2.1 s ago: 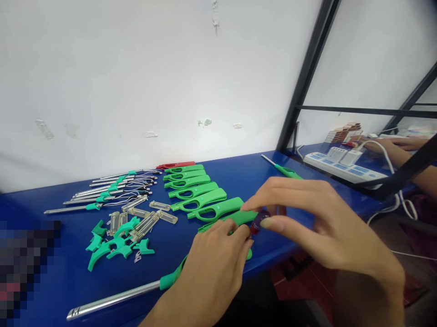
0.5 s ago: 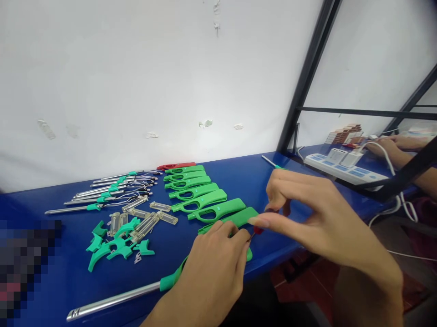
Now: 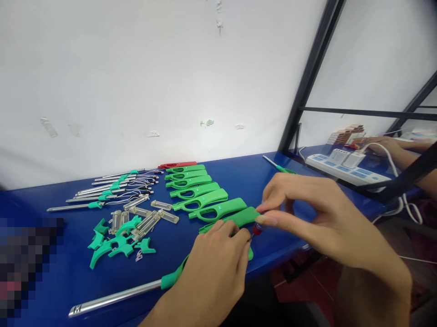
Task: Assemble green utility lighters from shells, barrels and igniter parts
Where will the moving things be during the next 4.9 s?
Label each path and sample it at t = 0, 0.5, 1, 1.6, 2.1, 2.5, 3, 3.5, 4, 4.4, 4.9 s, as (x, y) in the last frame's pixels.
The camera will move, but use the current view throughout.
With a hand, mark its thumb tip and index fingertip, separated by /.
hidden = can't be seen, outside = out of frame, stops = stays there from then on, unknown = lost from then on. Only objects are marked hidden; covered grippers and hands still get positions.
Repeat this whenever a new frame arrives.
green utility lighter: (176, 274) (175, 274) (164, 282) (217, 252) (195, 226) (189, 205) (201, 216) (202, 234) (203, 237) (229, 214) (227, 219)
purple-handled screwdriver: (257, 229) (258, 224) (250, 212) (278, 196) (277, 218) (274, 185) (274, 206) (263, 202) stops
left hand: (244, 242)/(251, 251) (245, 250)/(249, 254) (207, 282)/(230, 243) (211, 260)/(244, 241) (201, 228)/(227, 201) (183, 208)/(191, 198) (173, 216)/(206, 197) (169, 213)/(193, 212) (174, 219)/(200, 209) (209, 246)/(240, 213) (216, 249)/(242, 209)
right hand: (257, 215)/(268, 223) (254, 210)/(272, 221) (247, 217)/(247, 209) (261, 206)/(254, 207) (246, 225)/(244, 216) (252, 184)/(252, 184) (245, 183)/(241, 184) (275, 300)/(201, 204) (247, 320)/(220, 237) (235, 260)/(249, 234) (242, 261)/(246, 230)

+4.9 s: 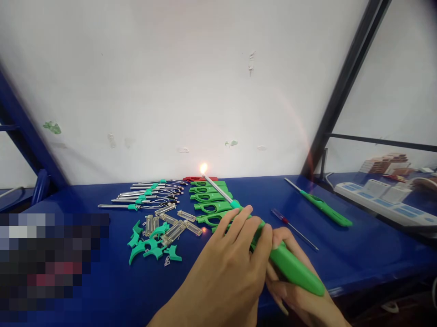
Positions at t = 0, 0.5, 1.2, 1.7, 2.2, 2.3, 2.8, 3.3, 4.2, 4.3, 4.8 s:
green utility lighter: (258, 236) (263, 237) (247, 237) (245, 235) (311, 205) (307, 208) (306, 216) stops
green shell base half: (255, 250) (255, 250) (255, 250) (255, 250) (255, 250) (255, 250) (255, 251) (256, 247) (259, 248) (258, 249) (249, 258)
green shell cover half: (266, 239) (266, 239) (266, 239) (266, 239) (266, 239) (266, 239) (258, 243) (264, 239) (301, 221) (297, 223) (284, 230)
left hand: (248, 265)/(273, 230) (235, 247)/(264, 219) (216, 225)/(244, 216) (211, 226)/(242, 221) (210, 226)/(221, 221) (206, 238)/(219, 228) (217, 248)/(224, 250) (222, 231)/(233, 237) (261, 285)/(273, 268) (260, 292)/(267, 264) (177, 256)/(204, 233)
right hand: (272, 283)/(275, 252) (281, 288)/(271, 251) (295, 240)/(267, 233) (290, 245)/(266, 240) (325, 213)/(320, 210) (318, 215)/(317, 211) (316, 218)/(317, 222) (302, 230)/(297, 223) (302, 229)/(301, 229) (297, 231)/(296, 223) (287, 233)/(284, 228)

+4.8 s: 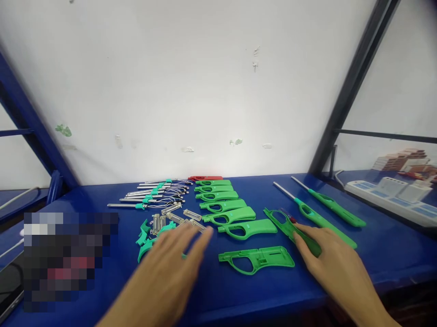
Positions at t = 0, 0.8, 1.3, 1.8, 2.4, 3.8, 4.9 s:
green shell base half: (257, 258) (256, 258) (256, 258) (259, 279) (259, 279) (260, 282) (259, 282)
metal barrel with wired igniter: (141, 206) (140, 205) (134, 183) (208, 283) (209, 282) (209, 273) (211, 277)
left hand: (184, 255)/(210, 232) (142, 212)/(143, 205) (137, 187)/(141, 183) unknown
right hand: (296, 233)/(293, 227) (272, 266)/(260, 255) (270, 265)/(259, 255) (265, 289)/(254, 267) (266, 286)/(254, 260) (265, 288)/(258, 280) (267, 289)/(264, 286)

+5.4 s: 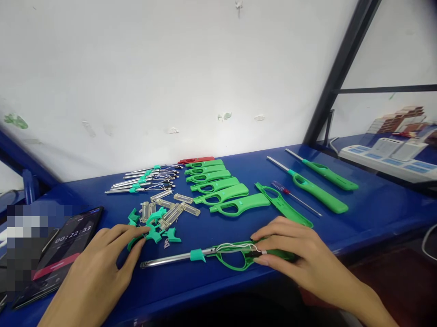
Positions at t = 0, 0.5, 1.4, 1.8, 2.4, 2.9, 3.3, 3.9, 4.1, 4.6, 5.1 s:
green shell base half: (250, 255) (249, 254) (256, 259) stops
metal barrel with wired igniter: (197, 255) (197, 254) (174, 259) (174, 258) (173, 259) (170, 258) (173, 257) (179, 257) (179, 257) (178, 255) (212, 252)
teal plastic trigger: (149, 233) (147, 232) (241, 264) (241, 263) (241, 264) (239, 261) (242, 258) (249, 262) (249, 262) (246, 259) (245, 257)
right hand: (257, 259)/(255, 256) (257, 258)/(254, 255) (260, 258)/(258, 256) (260, 257)/(258, 253) (260, 254)/(259, 253) (260, 253)/(259, 253) (261, 258)/(261, 256) (260, 264)/(262, 261) stops

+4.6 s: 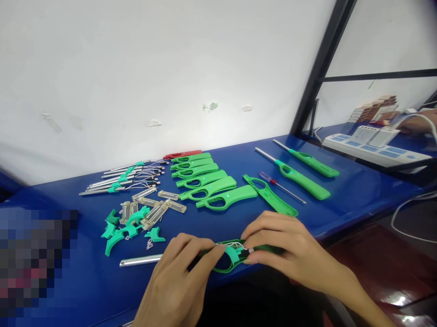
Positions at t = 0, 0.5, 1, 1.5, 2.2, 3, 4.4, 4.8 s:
metal barrel with wired igniter: (157, 259) (196, 251) (196, 251) (196, 252) (158, 257) (157, 256) (138, 261) (140, 260)
teal plastic trigger: (232, 253) (232, 251) (232, 251) (233, 251) (233, 252) (231, 250) (225, 251) (223, 254)
left hand: (201, 257)/(225, 248) (197, 251)/(223, 243) (200, 249)/(225, 245) (201, 251)/(226, 246) (203, 251)/(227, 247) (202, 251)/(227, 242) (200, 245)/(212, 247) (200, 245)/(212, 244)
right hand: (245, 259)/(245, 257) (244, 258)/(245, 255) (245, 258)/(245, 255) (245, 257)/(246, 254) (245, 257)/(246, 254) (229, 262)/(224, 245) (224, 261)/(219, 245) (237, 261)/(230, 237)

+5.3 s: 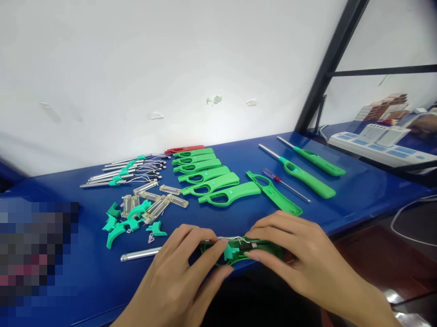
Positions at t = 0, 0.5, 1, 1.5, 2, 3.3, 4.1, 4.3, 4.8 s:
metal barrel with wired igniter: (154, 252) (156, 252) (158, 251) (160, 248) (160, 247) (161, 246) (180, 243) (180, 244) (183, 240)
teal plastic trigger: (229, 253) (229, 250) (228, 248) (227, 248) (227, 248) (229, 250) (226, 244) stops
left hand: (220, 259)/(231, 244) (219, 255)/(231, 245) (218, 253)/(230, 243) (218, 253)/(229, 243) (218, 253)/(229, 243) (214, 255)/(230, 256) (183, 245)/(197, 236) (185, 245)/(192, 234) (180, 243)/(199, 235)
right hand: (251, 249)/(245, 241) (254, 247)/(250, 247) (250, 251)/(248, 250) (244, 251)/(243, 250) (241, 250)/(243, 251) (245, 265)/(244, 258) (247, 254)/(243, 249) stops

